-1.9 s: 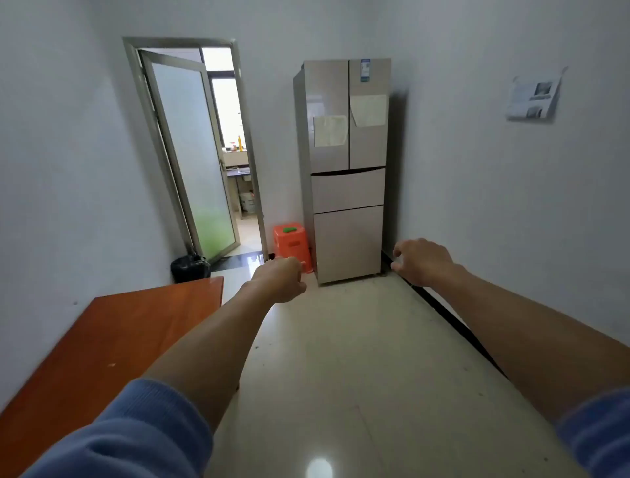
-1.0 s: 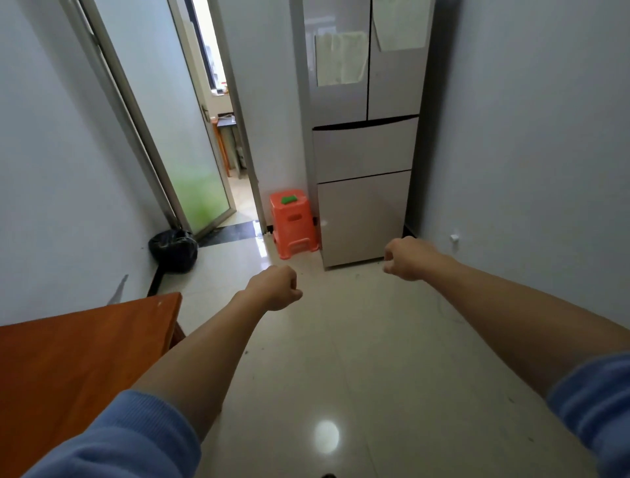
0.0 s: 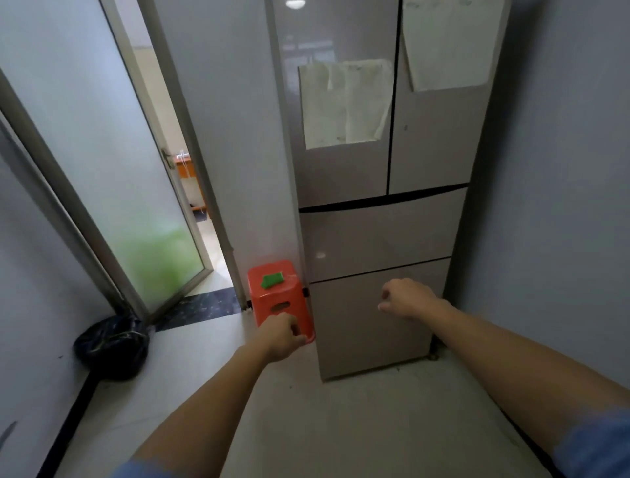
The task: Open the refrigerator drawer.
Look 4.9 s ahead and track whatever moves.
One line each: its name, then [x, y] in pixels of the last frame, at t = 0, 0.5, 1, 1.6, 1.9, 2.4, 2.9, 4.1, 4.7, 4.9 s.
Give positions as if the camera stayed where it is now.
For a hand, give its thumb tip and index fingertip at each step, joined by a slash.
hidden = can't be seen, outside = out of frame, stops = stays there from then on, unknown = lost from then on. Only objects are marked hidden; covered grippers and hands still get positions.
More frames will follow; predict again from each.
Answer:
refrigerator middle door: [382, 238] [382, 238] [389, 233] [396, 241] [410, 265] [469, 287] [495, 280] [504, 259] stops
left hand: [311, 336]/[300, 339] [304, 233]/[298, 244] [304, 196]/[304, 208] [326, 223]/[324, 234] [365, 248]/[368, 256] [470, 267]/[473, 240] [586, 254]/[582, 235] [505, 251]/[500, 249] [368, 242]/[367, 244] [353, 232]/[352, 237]
right hand: [377, 303]/[383, 297] [351, 227]/[358, 224] [346, 212]/[354, 211] [367, 219]/[373, 228] [403, 243]/[404, 242] [539, 279]/[533, 287] outside [570, 288]/[567, 292] [420, 231]/[421, 235] [406, 222]/[404, 226]

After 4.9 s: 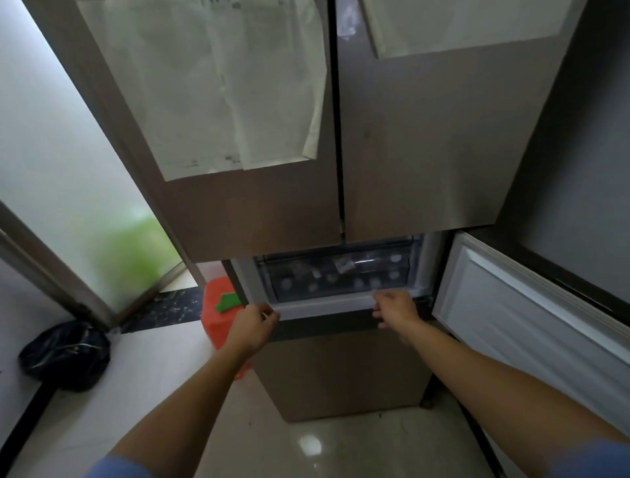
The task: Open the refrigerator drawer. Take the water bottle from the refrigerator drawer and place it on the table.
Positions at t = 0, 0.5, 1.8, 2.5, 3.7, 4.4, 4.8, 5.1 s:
clear plastic refrigerator drawer: [337, 271] [339, 277] [347, 320] [349, 316] [356, 315] stops
clear water bottle with red-white label: hidden hidden [388, 324] [388, 324] [379, 313] [381, 295] [334, 305] [293, 333]
left hand: [278, 313]/[276, 320] [273, 269]/[292, 268] [267, 354]/[294, 352] [271, 351]/[297, 353] [306, 331]/[312, 336] [303, 299]/[306, 304] [285, 287]/[290, 302] [230, 326]/[239, 340]
right hand: [374, 293]/[373, 296] [413, 249]/[393, 251] [444, 337]/[434, 340] [443, 323]/[431, 325] [382, 321]/[394, 298] [391, 282]/[396, 280] [368, 284]/[359, 300] [315, 306]/[312, 323]

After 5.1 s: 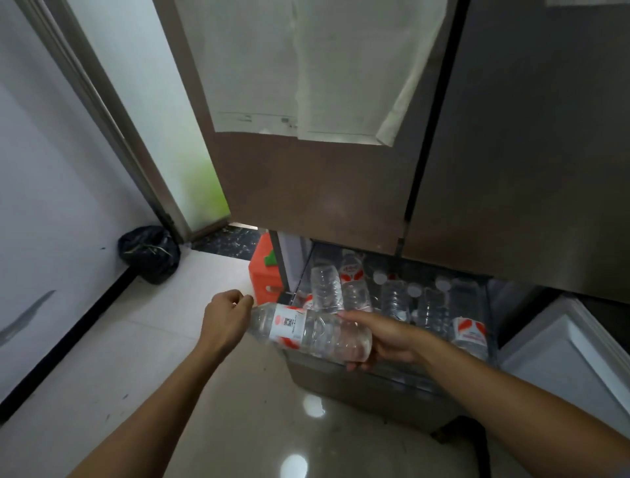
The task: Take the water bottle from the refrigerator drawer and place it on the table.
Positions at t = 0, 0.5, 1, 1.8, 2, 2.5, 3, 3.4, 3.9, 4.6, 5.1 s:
clear water bottle with red-white label: [307, 331] [296, 320] [285, 353] outside outside outside hidden hidden hidden hidden hidden
clear water bottle with red-white label: [394, 299] [390, 292] [386, 285] [405, 326] [309, 392] outside hidden hidden hidden hidden hidden
left hand: [246, 300]/[249, 318] [247, 270]/[247, 286] [276, 290]/[267, 300] [221, 428]/[201, 440] outside outside unknown
right hand: [338, 315]/[332, 327] [362, 255]/[380, 268] [365, 285]/[378, 291] [449, 356]/[469, 354] [319, 409]/[346, 398] outside unknown

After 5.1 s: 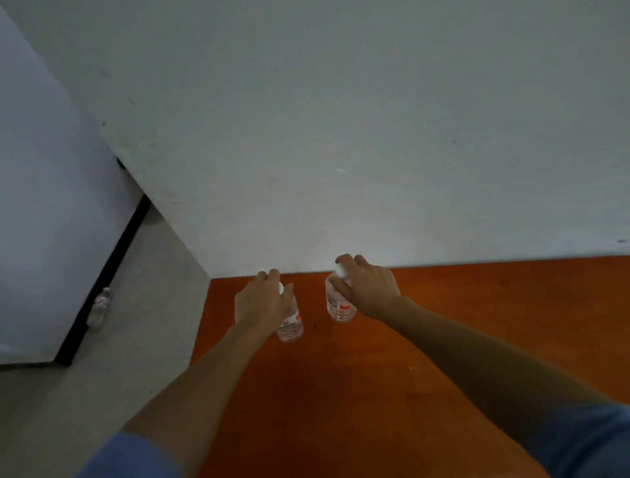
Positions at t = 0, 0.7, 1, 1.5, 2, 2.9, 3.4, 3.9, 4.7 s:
left hand: [291, 279]/[276, 275] [421, 441]/[406, 422] outside unknown
right hand: [331, 274]/[339, 257] outside/[556, 449] outside unknown

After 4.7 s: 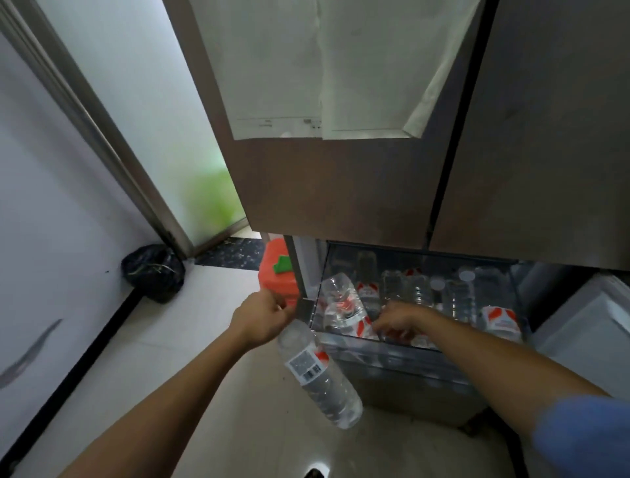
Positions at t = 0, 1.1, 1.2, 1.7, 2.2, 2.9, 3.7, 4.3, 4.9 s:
clear water bottle with red-white label: [319, 375] [295, 374] [294, 379] outside outside hidden hidden hidden hidden
clear water bottle with red-white label: [348, 307] [366, 295] [373, 300] [364, 395] outside hidden hidden hidden hidden
left hand: [294, 305]/[288, 321] [312, 313]/[301, 319] [308, 316]/[297, 324] [227, 440]/[214, 439] outside unknown
right hand: [369, 331]/[380, 333] [397, 293]/[407, 308] [402, 288]/[411, 304] [406, 366]/[425, 365] outside unknown

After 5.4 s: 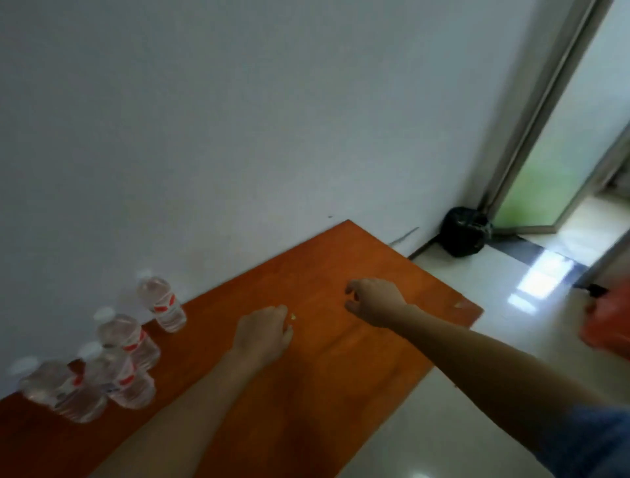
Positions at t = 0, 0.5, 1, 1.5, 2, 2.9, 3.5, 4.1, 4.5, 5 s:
left hand: [295, 320]/[285, 320] [613, 375]/[592, 368] outside outside outside outside outside outside outside outside
right hand: [343, 301]/[346, 290] outside outside outside outside outside outside outside outside outside

